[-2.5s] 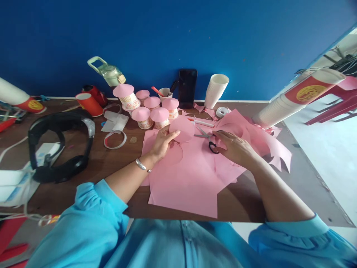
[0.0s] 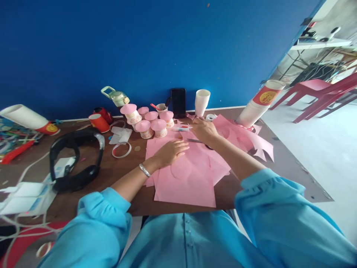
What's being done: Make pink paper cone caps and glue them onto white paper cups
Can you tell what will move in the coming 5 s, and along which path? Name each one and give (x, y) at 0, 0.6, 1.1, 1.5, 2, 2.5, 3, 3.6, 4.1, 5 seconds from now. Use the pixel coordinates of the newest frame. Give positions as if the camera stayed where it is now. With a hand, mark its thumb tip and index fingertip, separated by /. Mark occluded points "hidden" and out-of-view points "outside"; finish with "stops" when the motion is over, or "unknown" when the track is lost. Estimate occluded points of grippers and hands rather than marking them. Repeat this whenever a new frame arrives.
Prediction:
glue stick: (181, 130) (182, 123) (181, 141) (179, 145) stops
pink paper sheet: (185, 177) (187, 167) (189, 169) stops
left hand: (183, 152)/(189, 148) (182, 145)/(188, 142) (173, 117)/(177, 112) (184, 108)/(184, 99) (177, 109)/(176, 114) (176, 110)/(177, 111) (175, 110)/(177, 110) (174, 140)/(179, 138) (170, 139)/(175, 139) (171, 138)/(175, 138)
right hand: (190, 127)/(188, 127) (183, 127)/(183, 128) (185, 142)/(183, 142) (184, 146)/(181, 145) (191, 129)/(185, 123) (183, 112)/(183, 104) (184, 112)/(184, 104) (190, 119)/(186, 115) (183, 119)/(177, 118) (185, 119)/(179, 115)

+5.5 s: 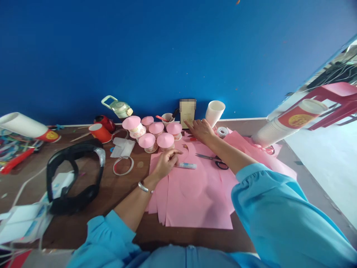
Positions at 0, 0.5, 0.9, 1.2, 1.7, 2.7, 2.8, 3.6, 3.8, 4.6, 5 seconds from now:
right hand: (189, 130)/(185, 121) (192, 129)/(185, 123) (191, 130)/(186, 124) (195, 129)/(188, 122) (195, 129)/(188, 123) (199, 133)/(193, 127) (198, 133)/(191, 127) (199, 131)/(192, 127) (199, 131)/(193, 126) (203, 139)/(199, 140) (197, 139)/(187, 132)

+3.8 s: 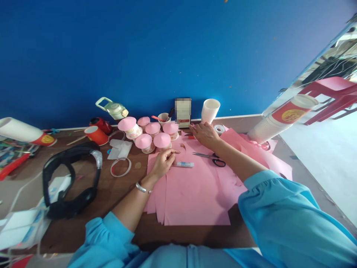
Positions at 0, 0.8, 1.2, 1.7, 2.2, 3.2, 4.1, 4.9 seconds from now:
right hand: (196, 130)/(189, 125) (199, 138)/(196, 139) (194, 138)/(184, 131) (187, 128)/(180, 121) (188, 130)/(182, 124) (188, 131)/(183, 126) (187, 128)/(181, 121) (199, 138)/(192, 132)

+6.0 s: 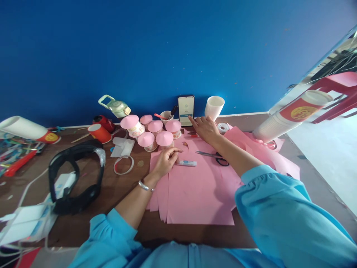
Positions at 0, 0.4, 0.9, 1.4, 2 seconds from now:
right hand: (197, 125)/(189, 117) (201, 141)/(195, 137) (200, 153)/(194, 152) (199, 117)/(196, 111) (193, 106)/(190, 111)

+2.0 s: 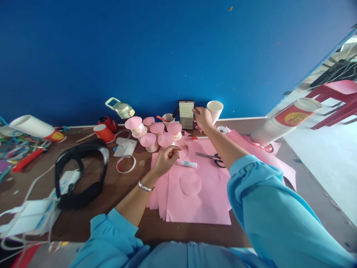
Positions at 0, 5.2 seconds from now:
left hand: (178, 154)/(181, 151) (155, 173)/(153, 163)
right hand: (193, 109)/(190, 114) (194, 164)/(192, 164)

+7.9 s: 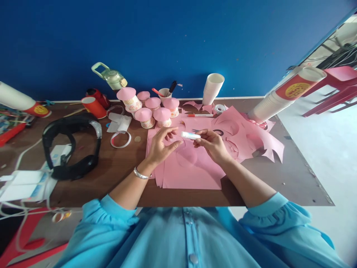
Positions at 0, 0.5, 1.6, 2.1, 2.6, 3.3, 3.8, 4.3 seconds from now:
glue stick: (191, 136) (187, 143) (186, 143) (190, 137) (185, 140) stops
left hand: (182, 142)/(179, 131) (185, 147)/(183, 141) (186, 147)/(184, 141) (175, 151)/(174, 148) (186, 146)/(182, 142) (107, 149)/outside unknown
right hand: (196, 139)/(196, 135) (196, 136)/(195, 151) (188, 146)/(185, 142) (195, 139)/(191, 136) (190, 143)/(186, 142) (197, 142)/(192, 137) (194, 142)/(190, 140) (197, 139)/(192, 135)

